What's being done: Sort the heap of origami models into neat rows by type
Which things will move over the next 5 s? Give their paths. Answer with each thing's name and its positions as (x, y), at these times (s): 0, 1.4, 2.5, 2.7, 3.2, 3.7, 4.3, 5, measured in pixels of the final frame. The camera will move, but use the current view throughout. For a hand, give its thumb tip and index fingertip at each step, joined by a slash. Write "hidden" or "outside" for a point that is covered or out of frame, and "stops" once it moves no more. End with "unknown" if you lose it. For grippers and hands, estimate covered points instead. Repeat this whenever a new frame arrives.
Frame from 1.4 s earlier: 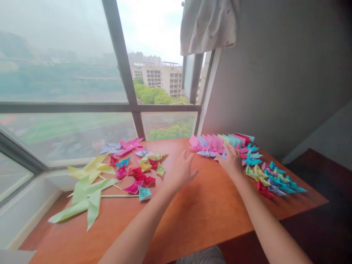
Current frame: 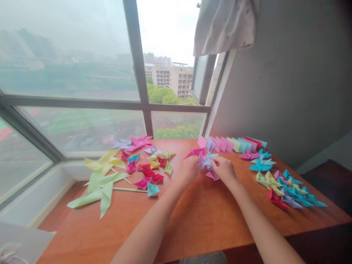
red paper boat: (277, 200) (277, 200) (248, 206) (252, 202) (201, 195) (191, 193) (191, 193) (160, 201)
purple paper boat: (291, 202) (291, 202) (261, 209) (265, 208) (237, 224) (243, 218) hidden hidden
yellow paper boat: (273, 182) (273, 182) (236, 176) (236, 174) (193, 183) (159, 180) stops
light green paper boat: (263, 180) (263, 180) (227, 172) (228, 172) (187, 174) (183, 172) stops
teal paper boat: (316, 202) hidden (305, 194) (296, 185) (234, 189) (231, 183) (231, 183) hidden
teal paper boat: (291, 177) (291, 177) (290, 177) (281, 174) (230, 171) (230, 171) (230, 171) hidden
teal paper boat: hidden hidden (263, 198) (263, 195) (211, 185) (211, 185) (211, 185) hidden
magenta paper crane: (195, 153) (187, 152) stops
bunch of purple, pink and blue paper cranes: (209, 163) (138, 180) stops
light blue paper crane: (264, 161) (264, 161) (264, 161) (264, 161) (264, 161) (258, 161) (257, 163) (223, 175)
left hand: (197, 165)/(201, 167) (209, 203)/(217, 194) (258, 221)/(247, 180) (261, 213)/(252, 183) (200, 198)/(200, 184) (263, 250)/(253, 220) (238, 222)/(234, 215) (187, 188)/(186, 185)
right hand: (213, 161)/(210, 162) (282, 180)/(282, 175) (298, 184)/(298, 179) (284, 182)/(282, 176) (221, 187)/(219, 174) (261, 155)/(264, 152) (256, 155)/(253, 156) (245, 154)/(242, 151)

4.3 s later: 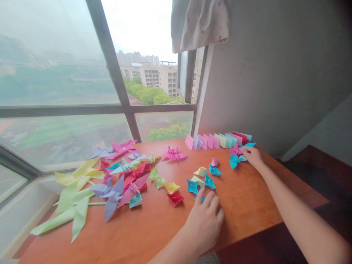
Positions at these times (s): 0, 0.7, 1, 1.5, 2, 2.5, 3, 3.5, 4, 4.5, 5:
pink and purple paper planes: (199, 142) (199, 142) (199, 142) (199, 142) (199, 142) (199, 142) (199, 142) (199, 142) (197, 143) (197, 144) (137, 148)
red paper boat: (176, 199) (137, 215) (133, 232) stops
magenta paper crane: (174, 155) (174, 155) (174, 155) (174, 155) (161, 152) (152, 150) stops
light blue paper crane: (243, 158) (208, 176) (208, 176) (186, 167) (171, 173) stops
left hand: (224, 223)/(220, 216) (171, 194)/(170, 191) (215, 218)/(214, 204) (187, 197)/(183, 189) (177, 204)/(176, 200) (153, 194)/(149, 178) (139, 194)/(133, 182) (134, 185)/(128, 179) (151, 191)/(155, 185) (142, 193)/(147, 188) (130, 204)/(136, 196)
right hand: (241, 150)/(240, 151) (229, 151)/(228, 148) (242, 155)/(243, 150) (196, 162)/(193, 154) (165, 148)/(164, 144) (167, 151)/(166, 146) (180, 173)/(178, 163) (199, 154)/(201, 150) (193, 143)/(196, 140) (201, 145)/(200, 145) (145, 145)/(142, 144)

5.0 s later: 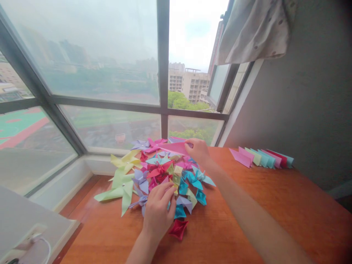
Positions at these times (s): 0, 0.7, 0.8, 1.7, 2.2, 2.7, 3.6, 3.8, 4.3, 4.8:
light blue and pink paper planes: (269, 159) (269, 159) (269, 159) (269, 159) (269, 159) (269, 159) (266, 157) (265, 156) (237, 161) (153, 173)
pink and green paper planes: (246, 157) (246, 157) (247, 155) (245, 154) (195, 149) (189, 155) stops
pink and purple paper planes: (175, 146) (153, 152) stops
left hand: (172, 195)/(178, 190) (172, 196)/(177, 191) (172, 196)/(178, 190) (173, 196)/(178, 190) (172, 197)/(178, 190) (172, 196)/(178, 189) (172, 195)/(178, 190) (172, 194)/(178, 190) (172, 196)/(178, 192) (160, 216)/(168, 210)
right hand: (185, 145)/(182, 143) (219, 152)/(219, 147) (235, 155)/(236, 150) (251, 157)/(249, 157) (206, 153)/(199, 149) (242, 160)/(241, 155) unknown

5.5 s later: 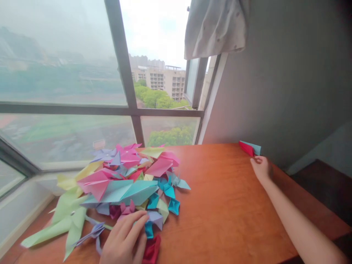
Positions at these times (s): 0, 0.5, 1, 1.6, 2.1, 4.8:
red and light blue paper planes: (250, 149) (249, 147) (227, 152) (145, 171) stops
right hand: (251, 158)/(254, 158) (253, 147)/(253, 150) (240, 152)/(238, 149) (156, 193)/(146, 188) (197, 196)/(192, 191) (188, 198)/(182, 200)

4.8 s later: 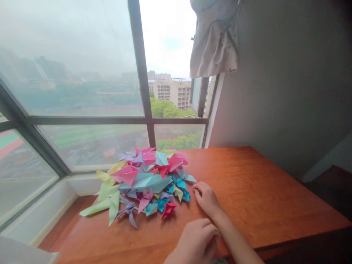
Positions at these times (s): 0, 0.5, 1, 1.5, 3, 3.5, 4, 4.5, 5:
left hand: (217, 240)/(223, 244) (194, 222)/(200, 225) (193, 222)/(198, 225) stops

